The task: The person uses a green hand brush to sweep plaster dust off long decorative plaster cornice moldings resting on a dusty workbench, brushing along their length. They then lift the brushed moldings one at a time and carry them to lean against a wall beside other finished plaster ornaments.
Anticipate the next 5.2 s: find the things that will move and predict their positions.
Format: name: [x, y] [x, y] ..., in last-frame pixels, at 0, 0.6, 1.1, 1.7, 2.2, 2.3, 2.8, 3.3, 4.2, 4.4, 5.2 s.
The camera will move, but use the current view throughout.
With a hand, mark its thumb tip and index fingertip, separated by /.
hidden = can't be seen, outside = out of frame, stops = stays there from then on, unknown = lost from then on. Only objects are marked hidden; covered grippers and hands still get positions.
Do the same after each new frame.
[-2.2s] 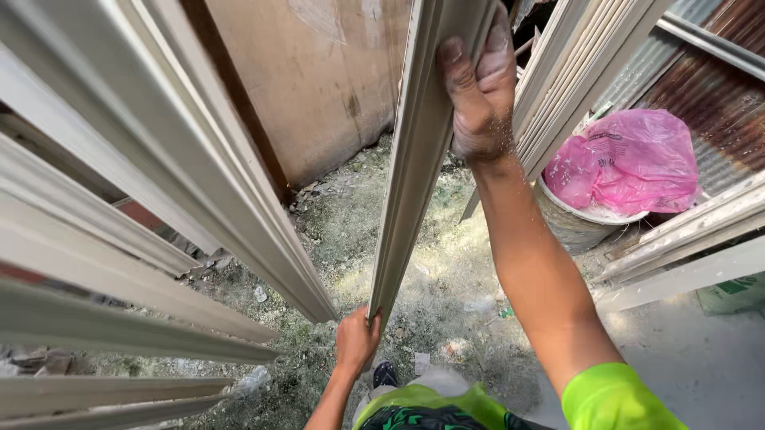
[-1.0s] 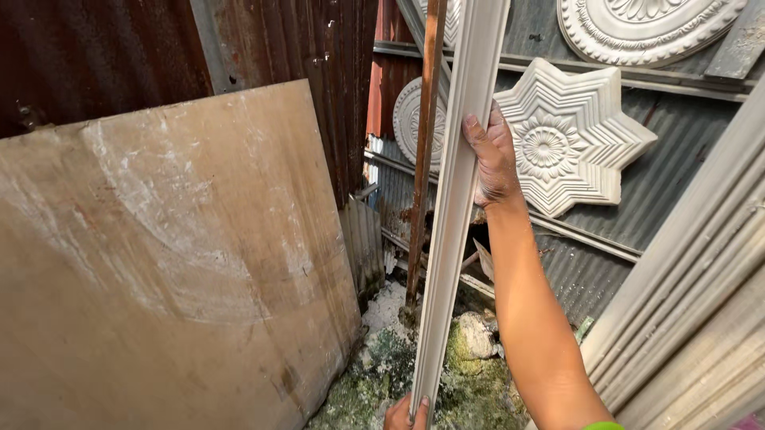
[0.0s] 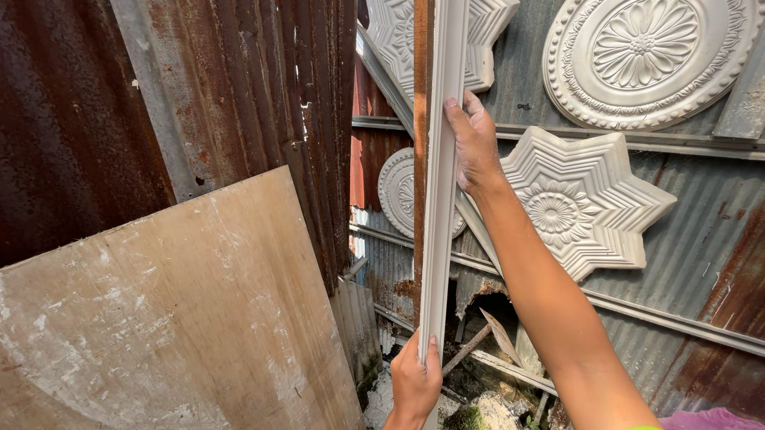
long white plaster cornice molding: [442, 179] [442, 144] [435, 152] [424, 162] [406, 205] [399, 213] [398, 291] [415, 392] hidden hidden hidden
left hand: [432, 340]/[429, 327] [437, 265]/[438, 256] [434, 286]/[432, 273] [425, 293]/[423, 283] [409, 305]/[407, 298] [404, 306]/[402, 304] [402, 346]/[386, 334] outside unknown
right hand: [450, 99]/[443, 87] [448, 18]/[437, 11] [436, 67]/[429, 57] [422, 92]/[419, 79] [427, 286]/[422, 280] [432, 352]/[432, 349] outside outside unknown

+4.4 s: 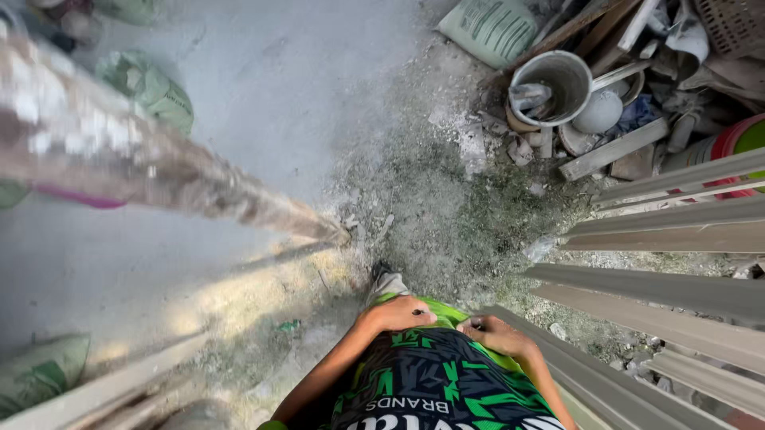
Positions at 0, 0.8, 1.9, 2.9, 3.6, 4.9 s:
left hand: [432, 319]/[426, 317] [407, 90]/[406, 112] outside outside outside outside
right hand: [459, 328]/[459, 332] [428, 97]/[441, 105] outside outside outside outside

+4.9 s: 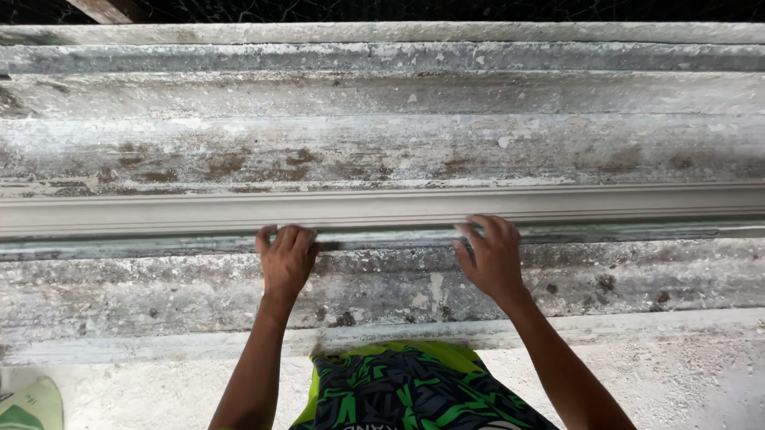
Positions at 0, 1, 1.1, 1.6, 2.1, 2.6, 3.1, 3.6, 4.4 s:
long white plaster cornice molding: [430, 209] [440, 205] [440, 205] [440, 205] [440, 205] [435, 210] [437, 218] [449, 230] [450, 316]
long green-edged cornice casting mold: [430, 236] [451, 125] [452, 109] [440, 100] [443, 81] [453, 78] stops
left hand: [319, 241]/[312, 233] [283, 139]/[281, 137] [288, 116]/[283, 114] [298, 105]/[289, 98] [304, 101]/[290, 97] [247, 177]/[197, 180] [239, 214]/[177, 223] [232, 237]/[184, 248] [179, 262]/[132, 273]
right hand: [464, 243]/[468, 230] [704, 109]/[725, 113] [677, 99]/[695, 100] [630, 92]/[646, 99] [612, 98]/[638, 99] [593, 185]/[648, 188] [612, 199]/[671, 206] [683, 212]/[702, 216] outside

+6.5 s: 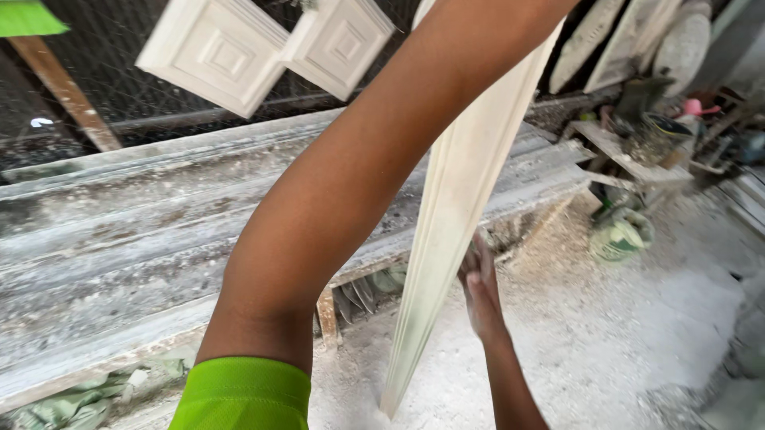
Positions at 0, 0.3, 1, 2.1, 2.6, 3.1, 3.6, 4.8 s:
long white plaster cornice molding: [466, 167] [492, 202] [599, 318] hidden hidden hidden hidden hidden
right hand: [469, 275]/[470, 239] [479, 217]/[488, 196] [583, 298]/[629, 294] unknown

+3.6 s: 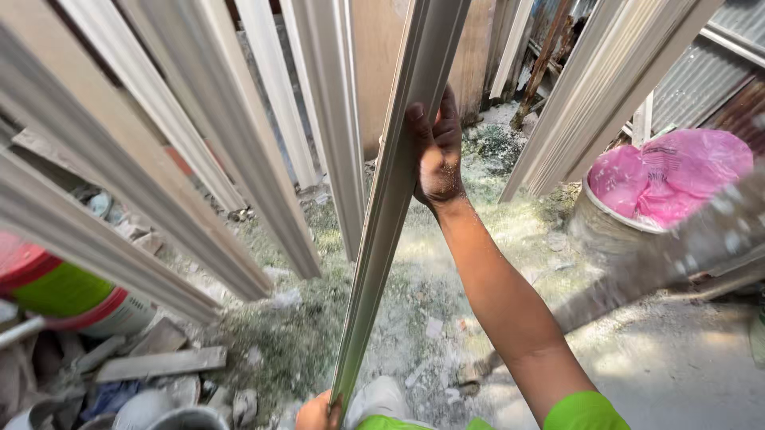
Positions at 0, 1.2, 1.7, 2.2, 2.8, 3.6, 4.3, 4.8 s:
long white plaster cornice molding: [398, 167] outside outside outside outside outside outside outside
left hand: [339, 399]/[343, 386] [462, 131]/[461, 132] [505, 67]/[506, 65] unknown
right hand: [422, 113]/[423, 67] outside outside outside outside outside [557, 23]/[558, 25] [539, 96]/[536, 100]

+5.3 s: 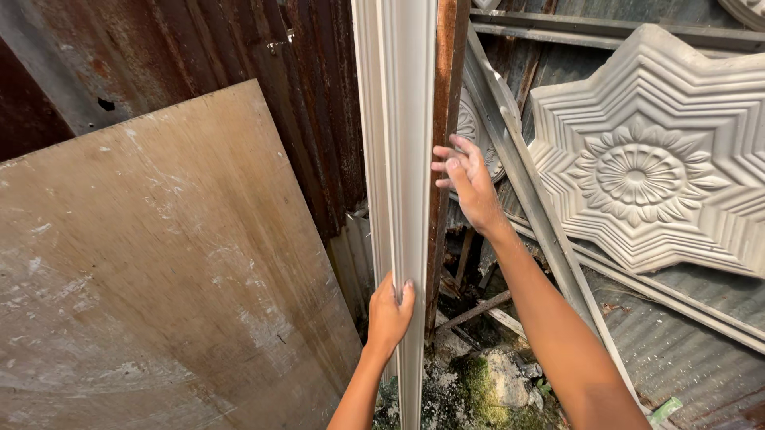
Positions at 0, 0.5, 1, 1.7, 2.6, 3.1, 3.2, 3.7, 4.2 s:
long white plaster cornice molding: [410, 167] [444, 95] [466, 80] [457, 69] [463, 68] [440, 70] [437, 69] [452, 75] [442, 74]
left hand: [409, 283]/[405, 271] [435, 307]/[435, 294] [441, 306]/[436, 283] [433, 303]/[425, 279] [429, 314]/[422, 288] [422, 309]/[414, 283] [422, 310]/[414, 284] [424, 316]/[419, 290] [420, 312]/[412, 287]
right hand: [455, 165]/[454, 144] outside outside outside outside outside outside outside outside

